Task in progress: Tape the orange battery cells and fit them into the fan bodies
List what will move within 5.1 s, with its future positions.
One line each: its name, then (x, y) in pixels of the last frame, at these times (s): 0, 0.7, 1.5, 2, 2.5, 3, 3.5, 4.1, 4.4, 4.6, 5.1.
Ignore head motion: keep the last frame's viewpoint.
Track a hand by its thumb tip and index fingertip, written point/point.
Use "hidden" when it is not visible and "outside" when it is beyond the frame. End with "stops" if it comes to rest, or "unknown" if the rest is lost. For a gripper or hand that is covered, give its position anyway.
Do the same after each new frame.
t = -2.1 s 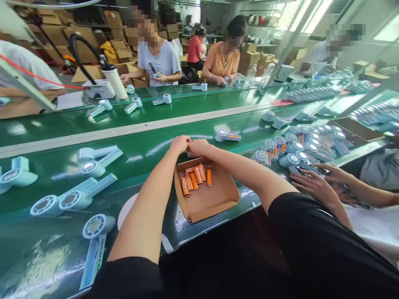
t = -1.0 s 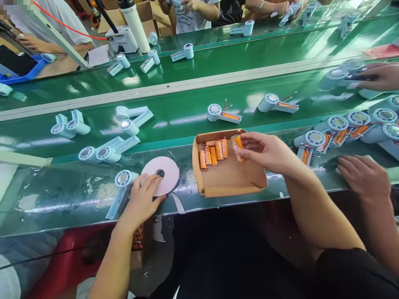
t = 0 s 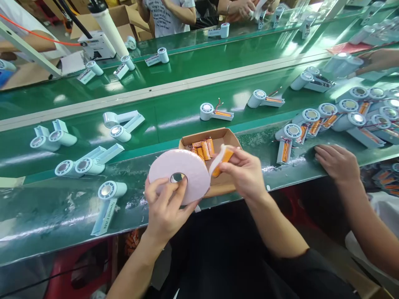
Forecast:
white foam tape roll: (178, 177) (220, 160) (209, 164) (174, 175) (212, 219) (153, 182) stops
light blue fan body: (108, 202) (108, 202) (108, 202) (108, 202) (108, 202) (98, 195) (91, 201) (116, 191) (167, 124) (206, 114) (210, 117)
orange battery cell: (223, 162) (265, 153) (297, 163) (306, 142) (268, 121) (282, 156) (291, 164) (283, 164) (291, 144) (251, 106) (214, 114)
left hand: (189, 191)/(186, 179) (215, 177)/(217, 165) (213, 183)/(212, 174) (181, 193)/(189, 178) (190, 214)/(202, 212) (115, 198)/(101, 187) (112, 198)/(97, 200) (125, 200)/(119, 194) (165, 138)/(168, 135) (197, 119)/(202, 122) (207, 113)/(208, 114)
right hand: (223, 159)/(223, 145) (263, 152)/(258, 129) (288, 165)/(294, 138) (282, 147)/(292, 133) (270, 123)/(275, 117) (275, 154)/(285, 146) (281, 159)/(289, 157) (277, 163)/(278, 158) (282, 144)/(291, 134) (246, 112)/(256, 97) (213, 124)/(211, 116)

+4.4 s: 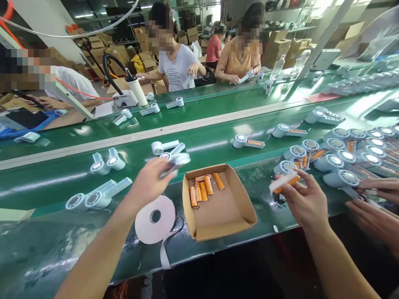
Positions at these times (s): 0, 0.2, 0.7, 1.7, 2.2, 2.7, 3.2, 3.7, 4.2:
white foam tape roll: (155, 218) (155, 218) (155, 218) (155, 218) (154, 217) (131, 214) (172, 221) (176, 216) (139, 221)
light blue fan body: (175, 164) (208, 152) (211, 153) (218, 146) (236, 147) stops
orange battery cell: (286, 183) (244, 150) (215, 151) (218, 158) (221, 167) stops
orange battery cell: (219, 181) (219, 181) (219, 181) (219, 181) (219, 181) (208, 183) (217, 197) (216, 202) (261, 171)
left hand: (172, 174)/(174, 171) (201, 154)/(205, 157) (209, 149)/(210, 150) (194, 176)/(194, 166) (159, 235)/(159, 217) (154, 230)/(139, 219) (169, 237)/(177, 224) (179, 231)/(184, 215) (150, 237)/(146, 218)
right hand: (278, 182)/(285, 171) (241, 153)/(248, 141) (215, 158)/(213, 152) (224, 147)/(222, 147) (193, 210)/(190, 202) (206, 197)/(205, 193) (212, 216)/(208, 193) (207, 218)/(211, 196) (261, 172)/(261, 155)

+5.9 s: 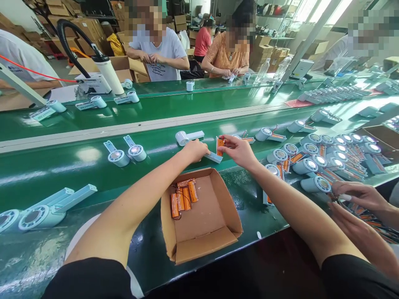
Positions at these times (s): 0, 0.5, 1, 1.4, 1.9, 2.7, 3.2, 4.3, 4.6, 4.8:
white foam tape roll: (84, 234) (84, 234) (84, 234) (84, 234) (84, 234) (123, 238) hidden (156, 252) (108, 245) (116, 240)
light blue fan body: (211, 155) (213, 154) (217, 156) (215, 152) (218, 146) (248, 143) stops
orange battery cell: (220, 147) (223, 148) (223, 152) (217, 152) (230, 151) (257, 149) stops
orange battery cell: (193, 191) (193, 191) (193, 191) (193, 191) (193, 191) (193, 191) (194, 191) (210, 212) (262, 174) (255, 192)
left hand: (197, 157)/(206, 158) (201, 153)/(207, 156) (210, 154)/(213, 153) (213, 146)/(216, 146) (173, 185)/(179, 178) (129, 255)/(118, 251) unknown
right hand: (215, 149)/(216, 138) (220, 150)/(219, 140) (222, 155)/(218, 149) (217, 158)/(214, 153) (224, 154)/(220, 151) outside/(161, 298) (191, 191)/(195, 182) (217, 206)/(213, 192) (265, 173)/(263, 160) (257, 196)/(253, 179)

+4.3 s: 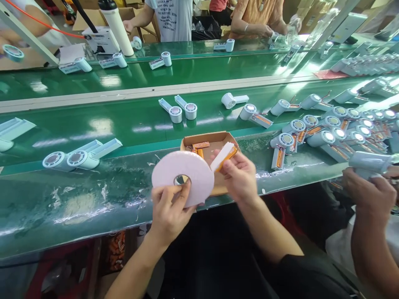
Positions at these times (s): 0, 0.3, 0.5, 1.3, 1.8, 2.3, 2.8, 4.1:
white foam tape roll: (183, 179) (138, 181) (142, 177) hidden hidden (132, 180) stops
light blue fan body: (233, 100) (233, 100) (233, 100) (236, 103) (232, 119) (235, 121) (235, 117) (250, 116)
orange battery cell: (226, 158) (282, 128) (272, 145) (269, 159) (266, 106) (248, 112) hidden (252, 114)
left hand: (191, 194)/(191, 178) (146, 197)/(139, 180) (154, 178)/(154, 165) (230, 113)/(233, 98) (223, 123)/(226, 123) (231, 119)/(231, 118) (235, 111)/(236, 112) (245, 113)/(246, 114)
right hand: (235, 150)/(230, 143) (284, 127)/(283, 118) (271, 148)/(268, 139) (275, 161)/(272, 162) (257, 116)/(263, 106) (242, 120)/(240, 113) (236, 123)/(233, 119) (252, 122)/(252, 125)

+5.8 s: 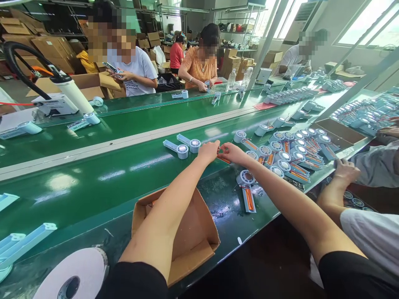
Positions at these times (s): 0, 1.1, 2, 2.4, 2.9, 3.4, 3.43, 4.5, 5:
white foam tape roll: (70, 282) (70, 282) (70, 282) (70, 282) (76, 278) (84, 272) (90, 271) (125, 266) (131, 268)
light blue fan body: (221, 155) (218, 180) stops
light blue fan body: (179, 149) (174, 161) (97, 217) outside outside stops
light blue fan body: (191, 145) (188, 159) (213, 190) (212, 190) (212, 195) stops
orange battery cell: hidden hidden (159, 224) (159, 224) (159, 224) (159, 224) (159, 224) (180, 222) (179, 237)
left hand: (216, 152)/(219, 149) (175, 171)/(172, 161) (67, 238)/(73, 243) outside outside/(76, 287) (106, 297)/(91, 272) (110, 295)/(95, 271) outside/(126, 282) outside/(134, 282)

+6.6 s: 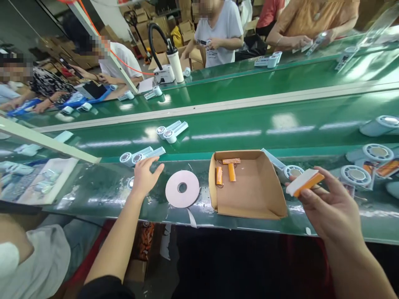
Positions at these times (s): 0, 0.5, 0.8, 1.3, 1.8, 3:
light blue fan body: (174, 133) (202, 135) (211, 136) (219, 138) (219, 137) (230, 137)
orange battery cell: (308, 184) (259, 142) (240, 125) (226, 137) (225, 134) (234, 137)
left hand: (162, 165)/(160, 159) (198, 142)/(203, 141) (212, 139)/(213, 140) (215, 135)/(218, 135) (221, 131)/(221, 130) (233, 135)/(230, 132)

